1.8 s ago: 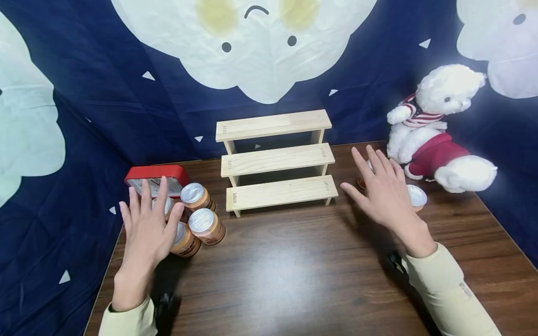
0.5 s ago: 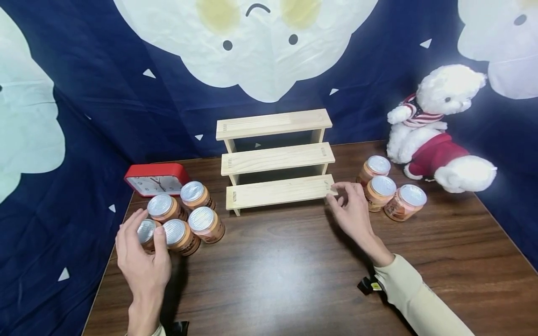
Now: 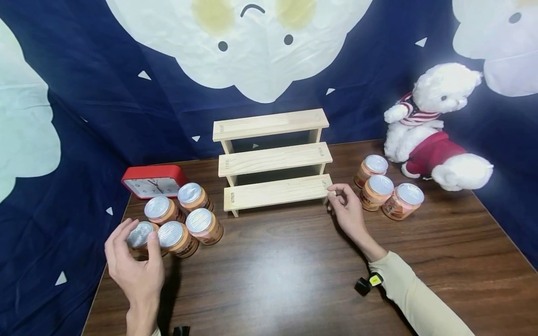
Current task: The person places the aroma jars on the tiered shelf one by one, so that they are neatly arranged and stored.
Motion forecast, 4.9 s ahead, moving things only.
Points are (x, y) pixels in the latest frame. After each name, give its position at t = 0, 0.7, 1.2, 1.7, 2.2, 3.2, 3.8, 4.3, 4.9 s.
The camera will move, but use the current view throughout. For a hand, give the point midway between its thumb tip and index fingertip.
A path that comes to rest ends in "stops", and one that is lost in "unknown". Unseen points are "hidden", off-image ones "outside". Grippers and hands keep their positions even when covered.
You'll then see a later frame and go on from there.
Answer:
orange aroma jar with silver lid: (146, 239) (146, 239) (147, 239) (146, 241) (136, 241) (126, 231) (180, 207) (220, 196) (257, 187)
left hand: (135, 229) (128, 234) (132, 235) (131, 236) (117, 237) (104, 222) (164, 197) (209, 185) (250, 175)

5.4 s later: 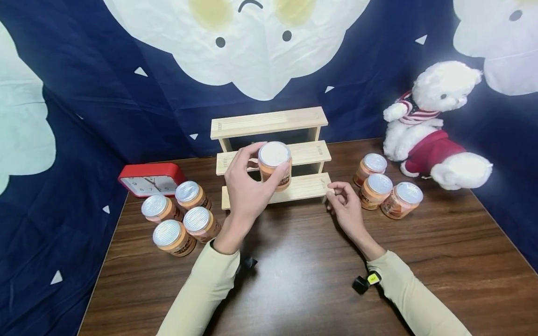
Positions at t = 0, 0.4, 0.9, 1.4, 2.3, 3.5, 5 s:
orange aroma jar with silver lid: (275, 165) (285, 151) (293, 137) (297, 119) (294, 117) (300, 105) (303, 100)
left hand: (270, 153) (280, 137) (288, 122) (292, 105) (290, 103) (294, 92) (293, 98)

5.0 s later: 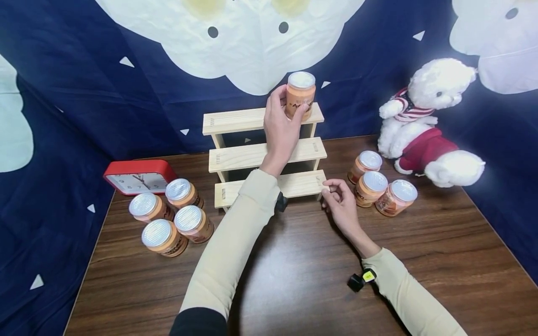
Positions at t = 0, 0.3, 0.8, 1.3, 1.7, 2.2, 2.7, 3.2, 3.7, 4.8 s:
left hand: (289, 93) (290, 93) (288, 95) (281, 103) (282, 122) (272, 145) (253, 161) (228, 178) (209, 195) (156, 213)

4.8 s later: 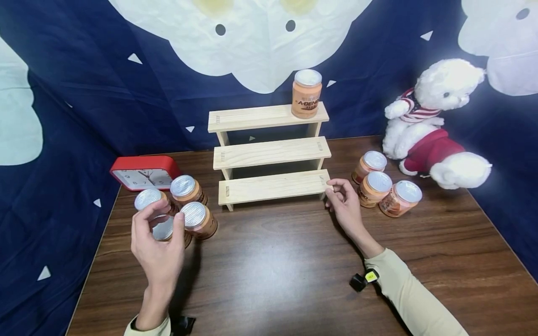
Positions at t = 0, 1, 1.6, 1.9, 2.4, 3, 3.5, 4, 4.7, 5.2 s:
orange aroma jar with silver lid: (167, 232) (167, 232) (167, 232) (170, 233) (169, 233) (165, 234) (157, 231) (155, 213) (185, 189) (221, 165)
left hand: (162, 209) (144, 217) (152, 224) (154, 229) (155, 229) (150, 228) (143, 223) (141, 205) (172, 177) (211, 151)

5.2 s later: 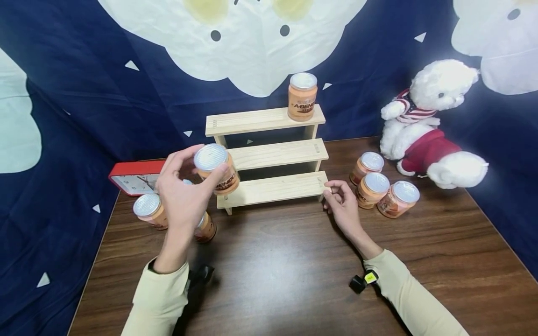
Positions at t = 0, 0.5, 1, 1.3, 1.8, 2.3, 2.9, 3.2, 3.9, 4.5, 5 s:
orange aroma jar with silver lid: (217, 169) (246, 152) (255, 132) (259, 122) (259, 112) (259, 106) (262, 101) stops
left hand: (208, 155) (239, 136) (249, 116) (253, 106) (253, 94) (254, 89) (256, 83) (256, 83) (252, 93) (259, 120) (255, 138)

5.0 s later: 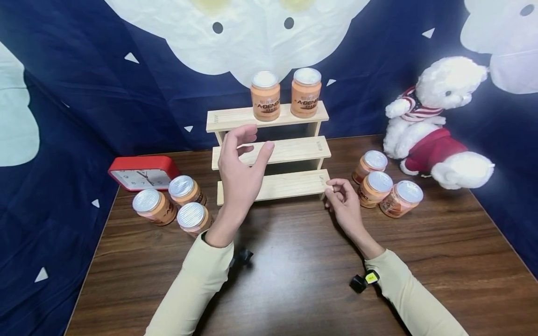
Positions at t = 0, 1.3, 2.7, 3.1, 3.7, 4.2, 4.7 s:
left hand: (257, 134) (200, 187) (184, 215) (183, 216) (184, 217) (184, 217) (190, 215)

